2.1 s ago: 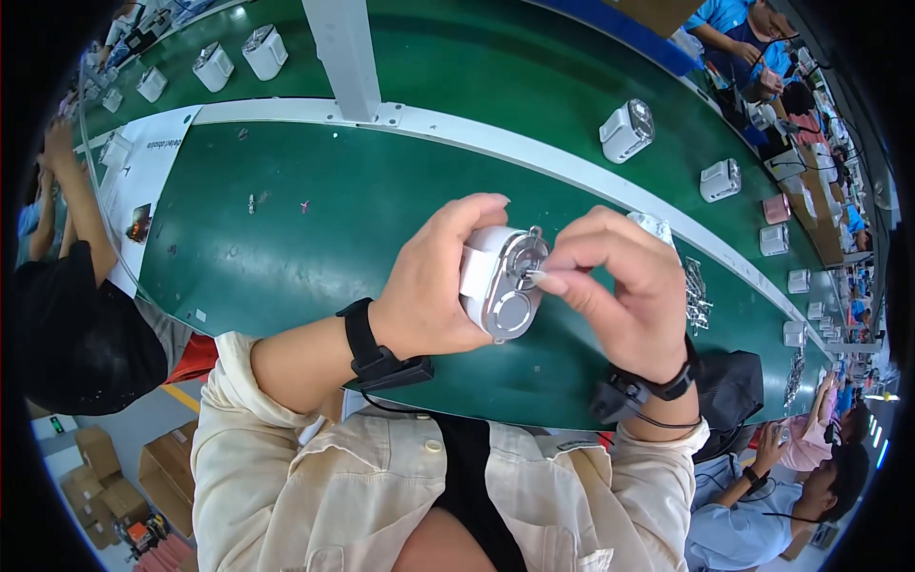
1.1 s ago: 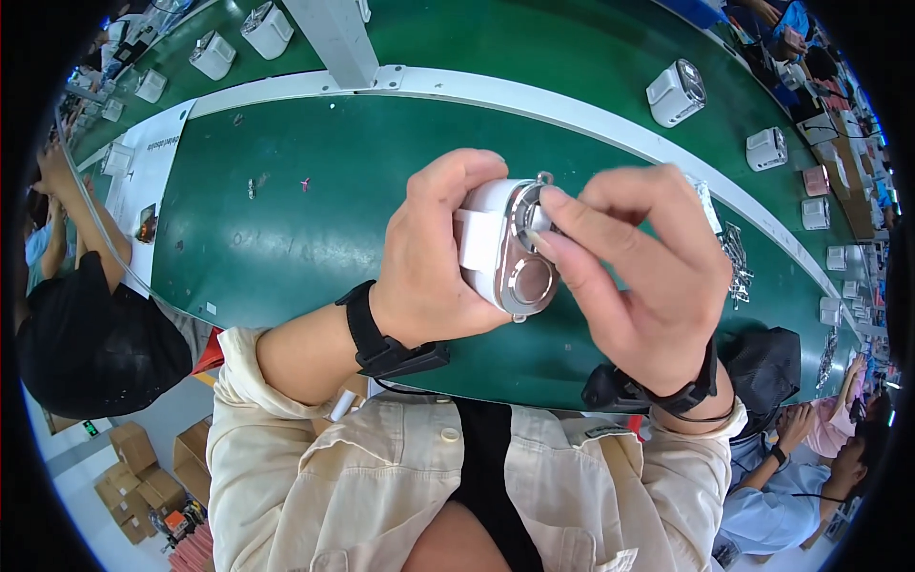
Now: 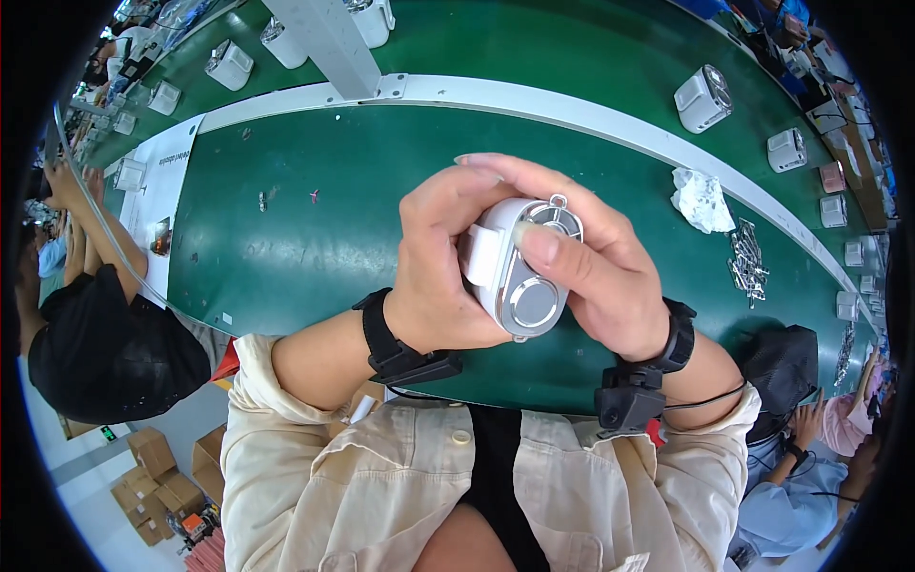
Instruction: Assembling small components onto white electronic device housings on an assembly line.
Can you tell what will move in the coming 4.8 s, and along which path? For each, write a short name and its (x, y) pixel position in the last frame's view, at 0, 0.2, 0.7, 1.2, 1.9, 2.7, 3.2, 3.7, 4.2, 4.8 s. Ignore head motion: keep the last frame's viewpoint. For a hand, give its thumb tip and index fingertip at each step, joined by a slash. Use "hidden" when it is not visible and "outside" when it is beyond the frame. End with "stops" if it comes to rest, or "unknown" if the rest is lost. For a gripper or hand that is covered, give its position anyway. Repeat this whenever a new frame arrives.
white device with chrome top: (522, 266) (527, 266) (521, 255) (520, 239) (520, 240) (522, 248) (530, 248) (527, 255) (523, 256) (528, 250)
left hand: (554, 286)/(487, 173) (563, 284)/(506, 175) (552, 271)/(490, 164) (560, 276)/(493, 164) (556, 255)/(491, 165) (554, 277)/(492, 171) (554, 268)/(510, 178) (565, 295)/(516, 186) (561, 343)/(501, 182) (565, 349)/(507, 171)
right hand: (533, 238)/(481, 168) (536, 226)/(482, 172) (540, 203)/(484, 158) (548, 195)/(516, 147) (570, 228)/(577, 196) (538, 201)/(502, 147) (540, 204)/(483, 168) (532, 214)/(485, 165) (571, 220)/(493, 157) (541, 253)/(514, 150)

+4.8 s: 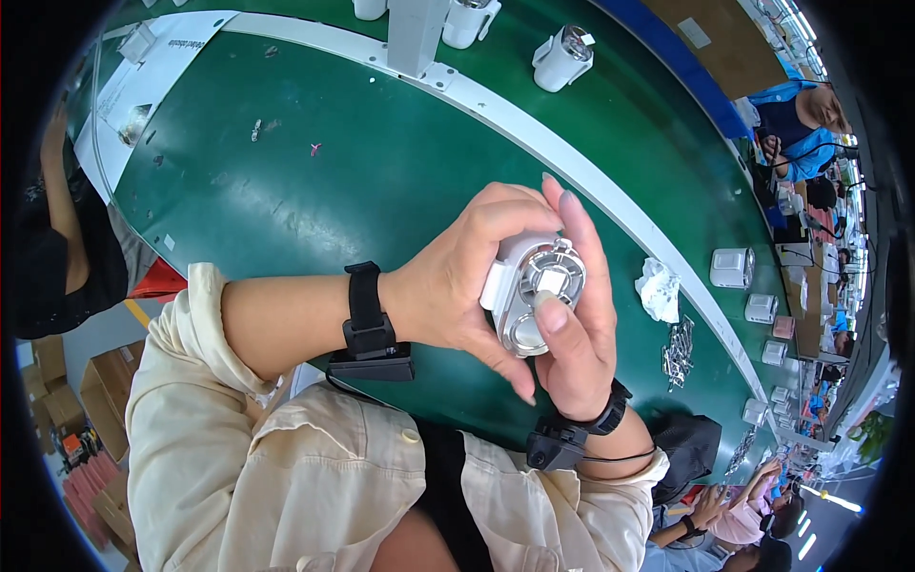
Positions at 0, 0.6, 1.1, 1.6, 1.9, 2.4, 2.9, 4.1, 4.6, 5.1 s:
white device with chrome top: (533, 293) (535, 277) (509, 277) (501, 270) (496, 274) (500, 268) (499, 267) (491, 263) (504, 255) (695, 194)
left hand: (523, 388)/(554, 220) (529, 275)/(548, 226) (529, 252)/(544, 226) (537, 257)/(546, 238) (531, 261)/(543, 241) (527, 272)/(539, 234) (519, 273)/(536, 238) (494, 219)/(523, 248) (458, 225)/(509, 212) (488, 242)/(508, 196)
right hand: (550, 302)/(552, 199) (550, 268)/(539, 188) (574, 251)/(526, 186) (572, 245)/(548, 186) (567, 248)/(538, 188) (571, 236)/(555, 188) (566, 237)/(552, 188) (556, 234)/(515, 197) (459, 298)/(513, 187) (684, 181)/(701, 185)

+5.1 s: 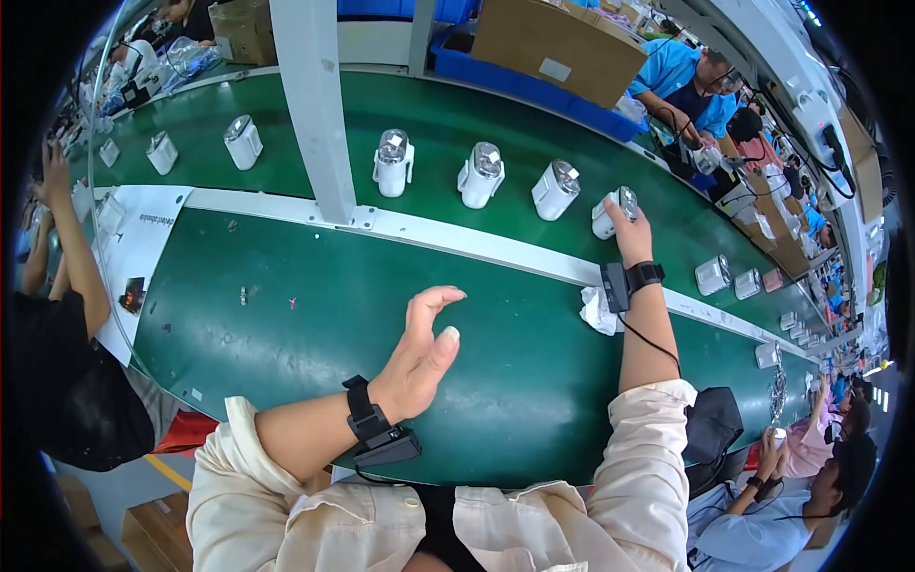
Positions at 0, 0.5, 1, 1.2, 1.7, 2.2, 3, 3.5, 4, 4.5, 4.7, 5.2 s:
white device with chrome top: (613, 213) (673, 250) stops
white device with chrome top: (556, 189) (568, 197) (473, 340) (469, 347) (482, 378) (478, 371) (478, 383) (482, 383) (485, 385) (484, 367) (468, 331) (451, 186)
left hand: (448, 336)/(457, 292) (468, 346)/(449, 286) (494, 405)/(473, 273) (492, 395)/(462, 282) (492, 432)/(485, 315) (490, 427)/(478, 316) (492, 414)/(470, 329) (488, 424)/(466, 324) (485, 426)/(474, 333) (486, 409)/(465, 298) (479, 362)/(418, 258) (455, 310)/(391, 244)
right hand: (609, 202)/(627, 195) (556, 210)/(591, 169) (509, 379)/(489, 311) (502, 353)/(504, 313) (516, 347)/(513, 340) (513, 360)/(510, 344) (487, 375)/(442, 324) (502, 347)/(443, 322) (485, 370)/(447, 336) (486, 341)/(450, 325) (463, 285)/(433, 274) (462, 136)/(479, 113)

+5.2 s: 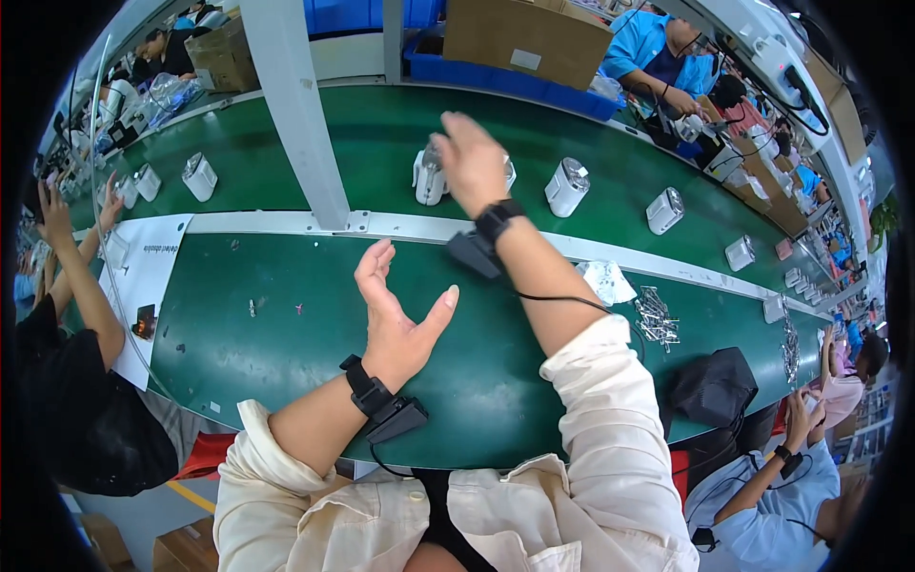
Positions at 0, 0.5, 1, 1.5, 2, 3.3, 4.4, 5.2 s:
white device with chrome top: (568, 186) (557, 223) (450, 316) (457, 328) (452, 327) (447, 320) (449, 321) (453, 328)
left hand: (451, 297)/(384, 242) (470, 322)/(420, 244) (496, 358)/(462, 274) (501, 374)/(468, 284) (499, 368)/(466, 286) (486, 343)/(459, 282) (486, 353)/(464, 288) (487, 365)/(467, 294)
right hand: (441, 139)/(454, 116) (569, 231)/(575, 164) (495, 330)/(493, 263) (492, 309)/(486, 294) (487, 310)/(477, 290) (496, 315)/(483, 289) (494, 324)/(480, 300) (464, 322)/(437, 274)

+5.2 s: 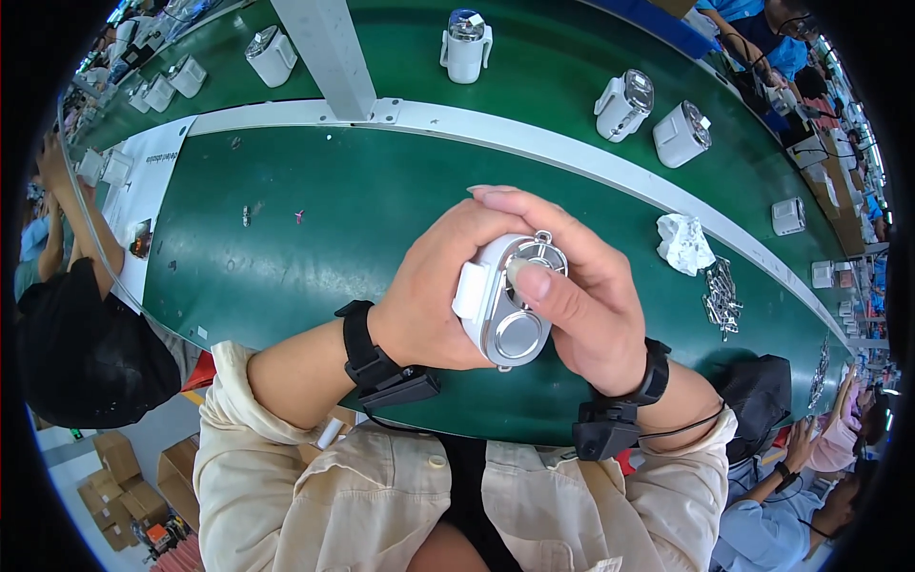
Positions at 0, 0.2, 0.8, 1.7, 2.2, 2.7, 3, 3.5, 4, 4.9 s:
white device with chrome top: (509, 299) (507, 287) (528, 184) (566, 160) (586, 120) (586, 120) (586, 120) (586, 115) (717, 157) (717, 157)
white device with chrome top: (682, 133) (682, 133) (682, 133) (682, 133) (682, 133) (753, 168) (536, 254) (472, 214) (503, 269) (515, 279)
left hand: (537, 326)/(529, 228) (524, 329)/(517, 222) (522, 266)/(450, 142) (495, 238)/(464, 161) (498, 241)/(470, 165) (509, 247)/(489, 175) (523, 294)/(526, 195) (525, 272)/(512, 202) (534, 305)/(516, 202) (546, 311)/(515, 211)
right hand: (522, 276)/(489, 191) (524, 259)/(478, 193) (554, 132)/(513, 116) (576, 177)/(573, 115) (716, 126)/(739, 99) (745, 157)/(765, 157) (611, 247)/(588, 162) (592, 134)/(584, 97) (646, 106)/(668, 84) (559, 268)/(560, 254)

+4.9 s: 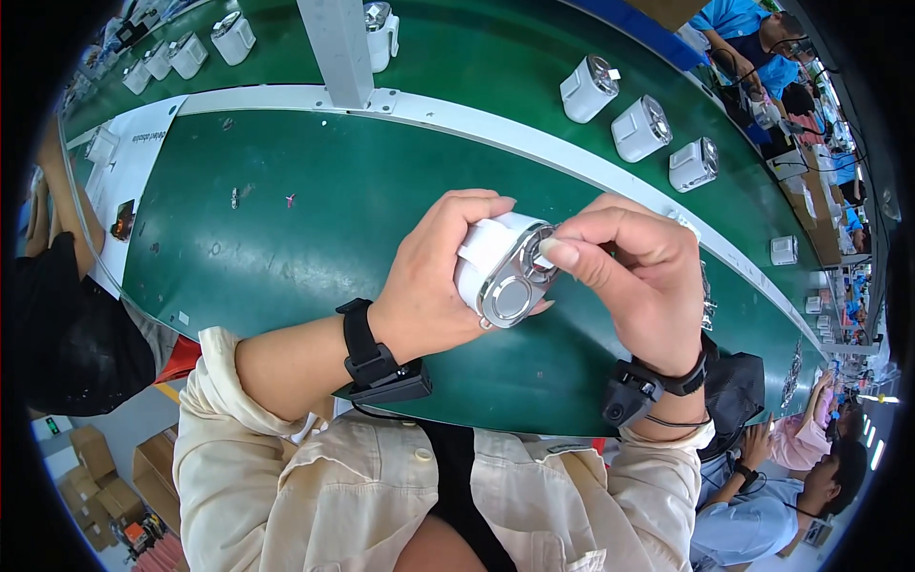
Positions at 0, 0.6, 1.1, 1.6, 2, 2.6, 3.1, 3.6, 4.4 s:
white device with chrome top: (505, 267) (490, 255) (505, 263) (508, 269) (512, 257) (528, 243) (578, 82) (589, 87) (589, 87)
white device with chrome top: (589, 89) (589, 89) (589, 89) (589, 89) (589, 89) (589, 89) (589, 89) (671, 127) (489, 253)
left hand: (532, 301)/(507, 203) (515, 281)/(476, 183) (523, 318)/(501, 184) (524, 325)/(498, 195) (517, 310)/(489, 185) unknown
right hand: (550, 256)/(551, 242) (531, 246)/(537, 232) (549, 259)/(535, 169) (540, 260)/(485, 180) (541, 224)/(494, 178) (528, 220)/(488, 183) (580, 57)/(572, 52) (643, 126)/(683, 90) (525, 302)/(548, 212)

